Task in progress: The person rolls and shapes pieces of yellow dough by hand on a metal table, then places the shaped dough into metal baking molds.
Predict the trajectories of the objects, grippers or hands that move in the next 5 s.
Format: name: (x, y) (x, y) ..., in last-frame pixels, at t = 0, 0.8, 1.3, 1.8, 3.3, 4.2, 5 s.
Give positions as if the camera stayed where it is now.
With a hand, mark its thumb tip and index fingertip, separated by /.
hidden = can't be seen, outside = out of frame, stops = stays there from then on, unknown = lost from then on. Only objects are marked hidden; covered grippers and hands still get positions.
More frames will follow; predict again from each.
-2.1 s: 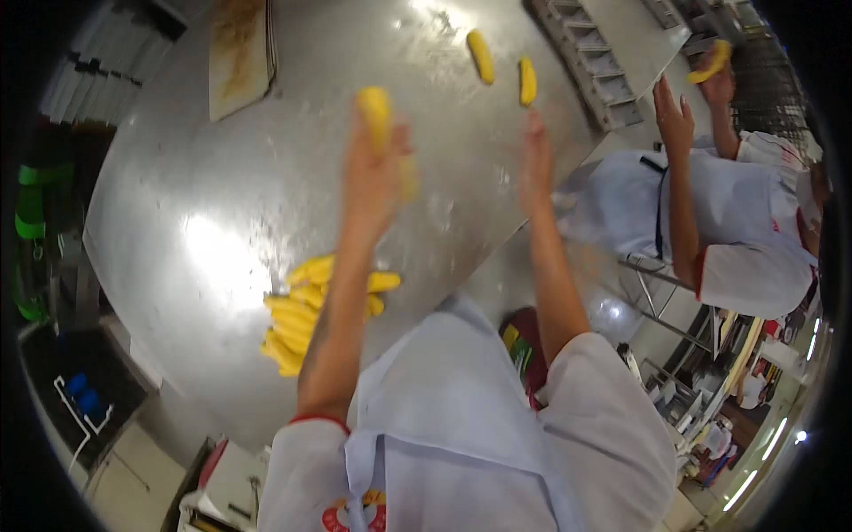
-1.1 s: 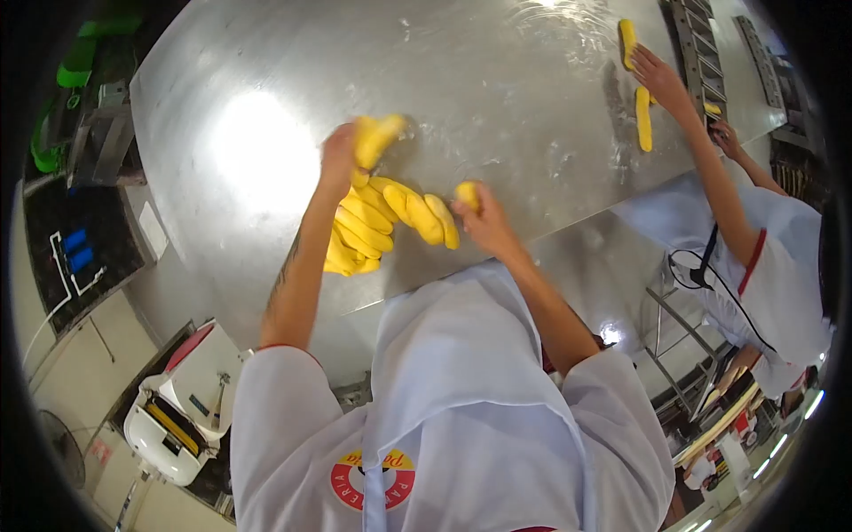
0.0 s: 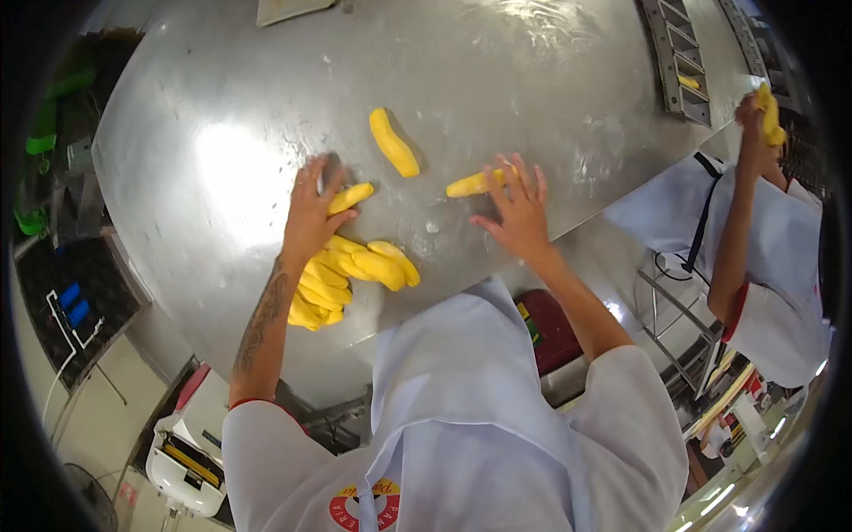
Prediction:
yellow dough roll: hidden hidden (370, 242) (304, 196) (555, 101) stops
yellow dough roll: hidden hidden hidden hidden (429, 150) (597, 33) (597, 33)
yellow dough roll: hidden hidden hidden hidden (469, 161) (630, 67) (630, 67)
yellow dough roll: (477, 184) (612, 61) (612, 61) hidden hidden hidden hidden
yellow dough roll: (349, 198) (560, 63) (560, 63) hidden hidden hidden hidden
yellow dough roll: (393, 142) (381, 131) (585, 146) (539, 128) hidden hidden hidden
left hand: (353, 210)/(340, 171) (456, 166)/(438, 130) (359, 252)/(359, 237) (252, 215)/(292, 223) (435, 166)/(422, 135) (461, 207)/(458, 191) (378, 238)/(365, 209)
right hand: (477, 213)/(487, 173) (519, 104)/(547, 87) (596, 133)/(584, 104) (426, 252)/(443, 216) (476, 165)/(485, 138) (532, 181)/(533, 169) (468, 170)/(457, 155)

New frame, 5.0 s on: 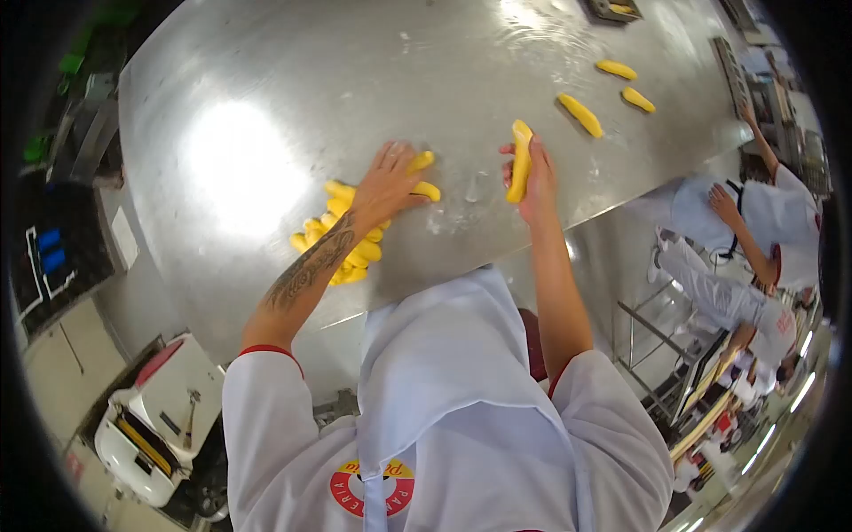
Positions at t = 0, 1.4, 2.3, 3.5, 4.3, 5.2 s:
yellow dough roll: (519, 161) (662, 75) (660, 60) stops
yellow dough roll: (417, 164) (486, 96) (672, 121) (666, 116) stops
yellow dough roll: hidden hidden hidden (503, 147) (481, 156) (797, 176)
yellow dough roll: hidden hidden hidden (360, 163) (467, 122) (503, 112)
left hand: (427, 194)/(419, 165) (478, 77)/(479, 78) (312, 199)/(301, 194) (393, 165)/(374, 149) (488, 125)/(485, 97) (521, 81)/(519, 97)
right hand: (527, 138)/(514, 130) (703, 74)/(688, 66) (652, 126)/(655, 131) (486, 154)/(494, 135) (495, 153)/(507, 121) (795, 161)/(803, 177)

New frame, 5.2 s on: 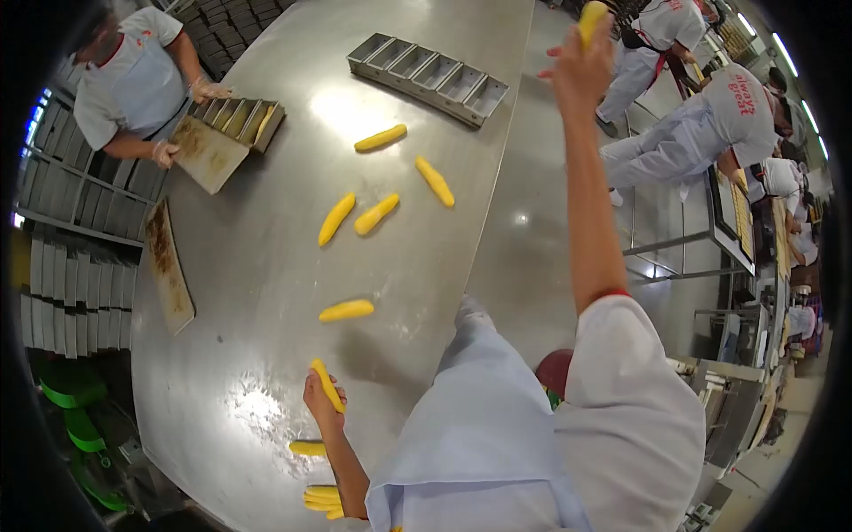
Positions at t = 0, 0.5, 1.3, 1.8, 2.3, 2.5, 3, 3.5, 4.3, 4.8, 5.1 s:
yellow dough roll: (337, 218) (337, 218) (337, 218) (337, 218) (337, 218) (341, 206) (400, 147) (384, 63) stops
yellow dough roll: (377, 213) (377, 213) (389, 197) (364, 245) (398, 158) (454, 9) (403, 70) stops
yellow dough roll: (381, 137) (381, 137) (381, 137) (381, 137) (381, 137) (381, 137) (381, 137) (389, 147) (378, 13) (357, 71) (357, 71)
yellow dough roll: (435, 181) (435, 181) (420, 175) (496, 14) (429, 77) stops
yellow dough roll: (591, 23) (481, 99) stops
yellow dough roll: (328, 386) (455, 121) (454, 91) stops
left hand: (308, 369)/(322, 371) (410, 181)/(405, 173) (375, 184)/(390, 194) (348, 228)/(364, 229) (372, 152)/(377, 153) (347, 179)/(327, 170) (393, 137)/(380, 125) (386, 145)/(373, 144) (360, 284)/(348, 280) (372, 261)/(362, 256) (384, 283)/(372, 276)
right hand: (559, 34)/(592, 24) (461, 98)/(470, 90) (424, 170)/(427, 157) outside (396, 127)/(391, 133) outside (401, 117)/(406, 107) (379, 78)/(405, 65) outside (492, 110)/(495, 125) (488, 100)/(494, 105)

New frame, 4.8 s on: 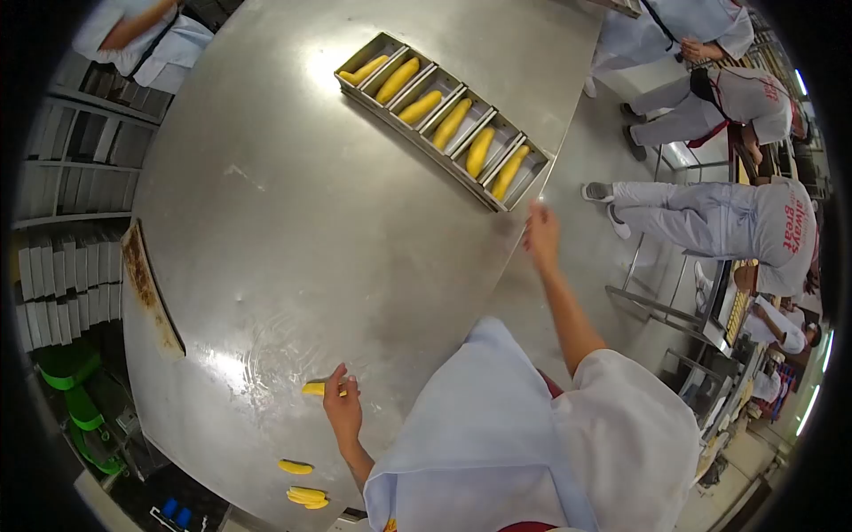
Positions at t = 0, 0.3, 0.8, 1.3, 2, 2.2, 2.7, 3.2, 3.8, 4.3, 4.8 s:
six-compartment metal baking mold: (443, 121) (436, 123) (349, 52) (349, 52) (349, 52) (349, 52) (349, 52) hidden hidden hidden hidden
yellow dough roll: (321, 388) (321, 388) (321, 388) (431, 414) (358, 479) (358, 479) (355, 470) (496, 492) (449, 339) stops
yellow dough roll: (296, 467) (296, 467) (296, 467) (296, 467) (350, 467) hidden hidden hidden (370, 472) (522, 486) (415, 324)
yellow dough roll: hidden hidden hidden hidden hidden hidden hidden hidden hidden (368, 457) (387, 436)
yellow dough roll: hidden hidden hidden hidden hidden hidden (370, 487) (323, 477) stops
left hand: (354, 379)/(345, 366) (364, 404)/(354, 392) (444, 476)/(434, 474) (352, 494)/(345, 502) (331, 482)/(314, 484) (354, 477)/(334, 476) (377, 493)/(358, 494) (314, 494)/(315, 488) (370, 488)/(371, 477) (368, 469)/(355, 463) (368, 485)/(354, 473)
right hand: (520, 206)/(518, 219) (520, 170)/(525, 174) (489, 195)/(482, 183) (425, 405)/(422, 386) (361, 479)/(342, 472) (336, 470)/(319, 463) (359, 467)/(349, 462) (467, 525)/(484, 508) (393, 476)/(391, 456) outside (384, 467)/(389, 439)

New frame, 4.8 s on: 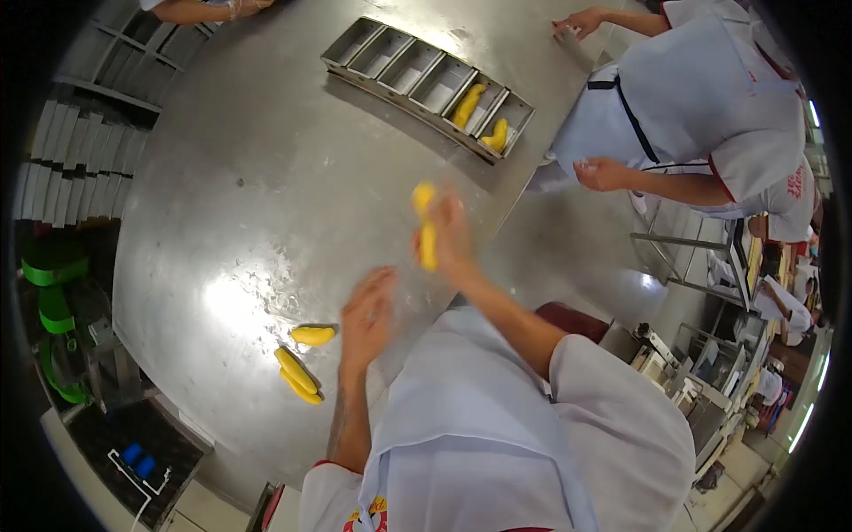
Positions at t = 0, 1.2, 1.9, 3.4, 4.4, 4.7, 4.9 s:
yellow dough roll: (426, 226) (435, 89) stops
yellow dough roll: (313, 335) outside (375, 94) (411, 51) (402, 78) stops
yellow dough roll: (296, 370) (277, 361) (350, 282) (417, 192) (415, 153) (419, 3) outside
yellow dough roll: (301, 388) (301, 388) (301, 388) (301, 388) (372, 259) (355, 275) (362, 295)
left hand: (388, 298)/(373, 267) (283, 352)/(276, 354) (314, 247)/(328, 240) (413, 49)/(409, 41) (372, 267)/(358, 251) (347, 269)/(350, 264) (345, 290)/(356, 287)
right hand: (435, 200)/(443, 174) outside (352, 274)/(348, 259) (424, 206)/(423, 185) (415, 130)/(399, 129) outside outside

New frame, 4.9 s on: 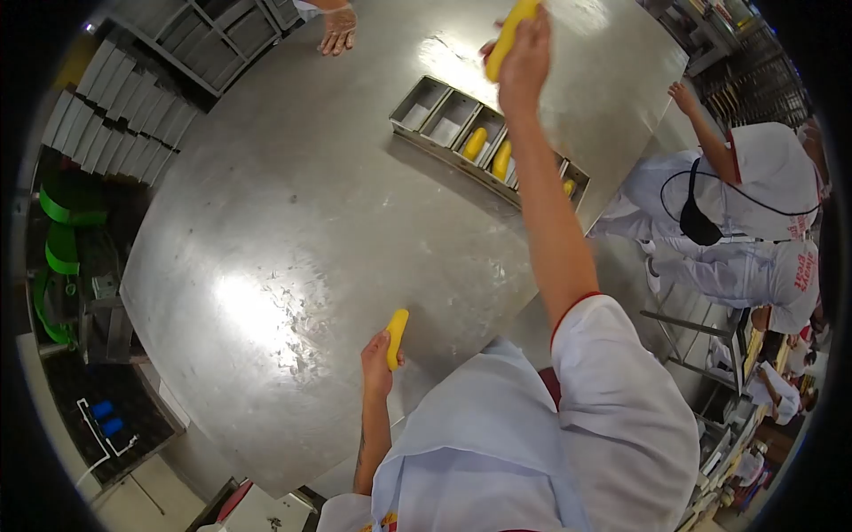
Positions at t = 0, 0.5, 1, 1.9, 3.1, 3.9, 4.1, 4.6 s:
six-compartment metal baking mold: (489, 144) (489, 144) (489, 144) (485, 151) outside stops
yellow dough roll: (511, 36) (448, 117) (448, 117) (448, 117) hidden hidden hidden hidden
yellow dough roll: (395, 336) (408, 279) (429, 71) (439, 101) hidden hidden hidden hidden
left hand: (385, 332)/(394, 329) (413, 302)/(402, 284) (355, 389)/(345, 378) (407, 376)/(394, 363) (464, 321)/(452, 299) (453, 351)/(450, 336) (525, 334)/(521, 319) (623, 297)/(617, 285)
right hand: (521, 27)/(530, 17) (420, 267)/(407, 259) (433, 69)/(456, 66) (578, 175)/(569, 166) (504, 244)/(464, 265) (573, 394)/(569, 397) (588, 369)/(583, 372) (629, 357)/(624, 356)

